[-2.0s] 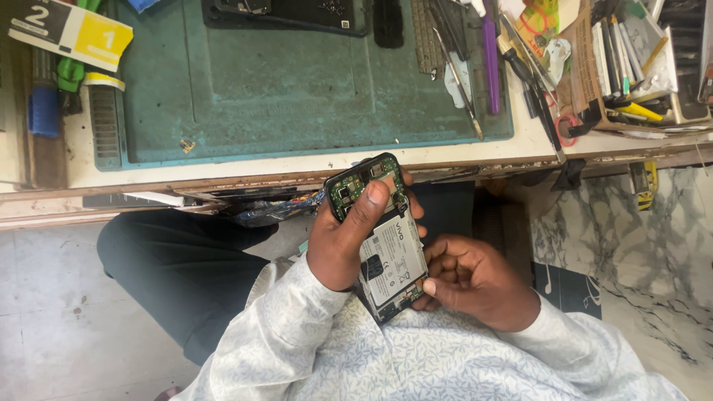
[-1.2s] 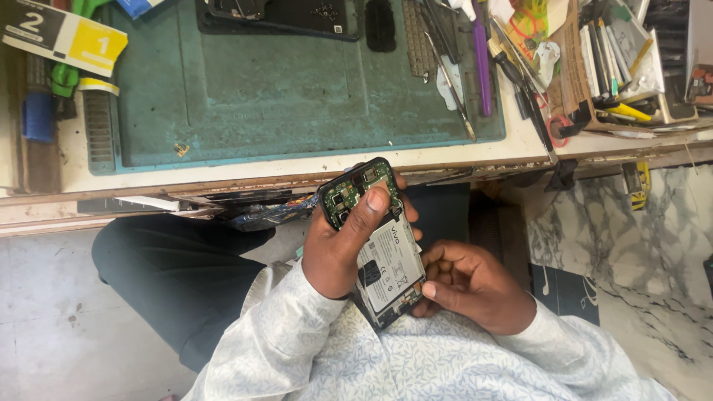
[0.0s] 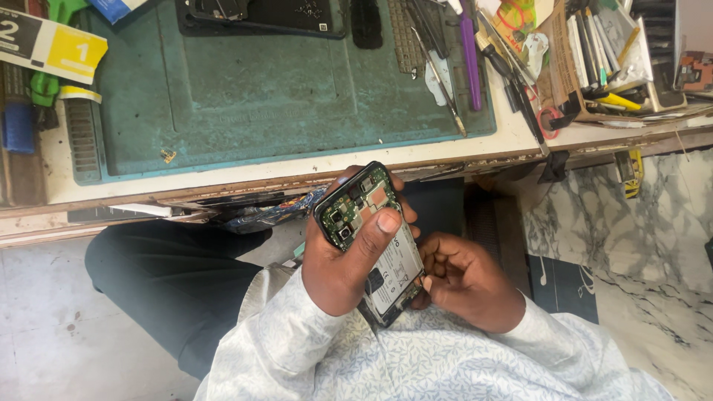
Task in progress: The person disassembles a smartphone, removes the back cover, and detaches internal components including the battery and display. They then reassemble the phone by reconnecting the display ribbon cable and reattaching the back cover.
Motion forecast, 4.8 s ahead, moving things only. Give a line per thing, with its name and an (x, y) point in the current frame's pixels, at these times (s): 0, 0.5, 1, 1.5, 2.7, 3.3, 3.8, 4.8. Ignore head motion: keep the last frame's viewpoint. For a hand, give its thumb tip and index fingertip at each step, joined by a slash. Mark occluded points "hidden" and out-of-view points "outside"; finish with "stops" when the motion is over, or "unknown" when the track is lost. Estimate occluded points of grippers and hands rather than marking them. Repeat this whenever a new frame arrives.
opened smartphone with exposed battery: (371, 244) (377, 244) (372, 239) (351, 225) (356, 216) (401, 202) (418, 209) (398, 207)
left hand: (394, 216)/(395, 186) (410, 225)/(402, 190) (388, 208)/(393, 180) (317, 162)/(355, 159) (308, 168)/(349, 151) (417, 214)/(365, 139) (428, 208)/(355, 97) (397, 224)/(358, 130)
right hand: (423, 282)/(416, 270) (424, 280)/(407, 261) (423, 281)/(416, 266) (430, 272)/(415, 224) (391, 298)/(404, 199) (442, 264)/(402, 196) (465, 254)/(397, 207) (413, 276)/(399, 189)

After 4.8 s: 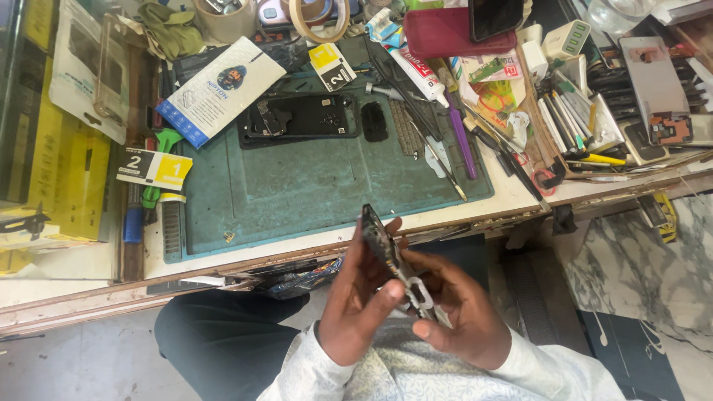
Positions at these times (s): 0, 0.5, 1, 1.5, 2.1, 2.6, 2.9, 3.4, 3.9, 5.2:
opened smartphone with exposed battery: (401, 267) (385, 274) (400, 290) (401, 295) (401, 293) (402, 291) (400, 293) (402, 295) (401, 294) (386, 320)
left hand: (394, 280)/(364, 210) (336, 260)/(384, 256) (369, 277)/(400, 272) (407, 298)/(410, 276) (407, 299)/(409, 275) (406, 300)/(410, 281) (403, 299)/(406, 278) (405, 301)/(407, 278) (405, 298)/(408, 279) (329, 306)/(383, 228)
right hand: (419, 326)/(407, 253) (392, 318)/(418, 218) (426, 278)/(407, 264) (425, 281)/(406, 269) (425, 284)/(410, 272) (424, 280)/(406, 275) (426, 284)/(405, 272) (425, 284)/(407, 278) (425, 284)/(407, 279) (408, 311)/(380, 317)

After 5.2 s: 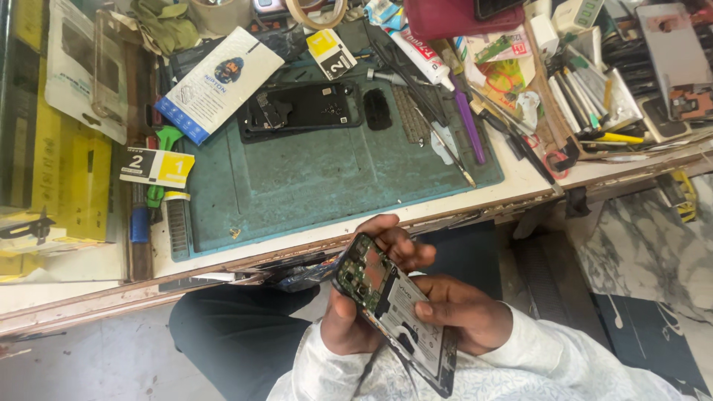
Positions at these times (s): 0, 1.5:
left hand: (336, 303)/(393, 220) (388, 263)/(369, 229)
right hand: (420, 304)/(391, 309) (423, 295)/(414, 283)

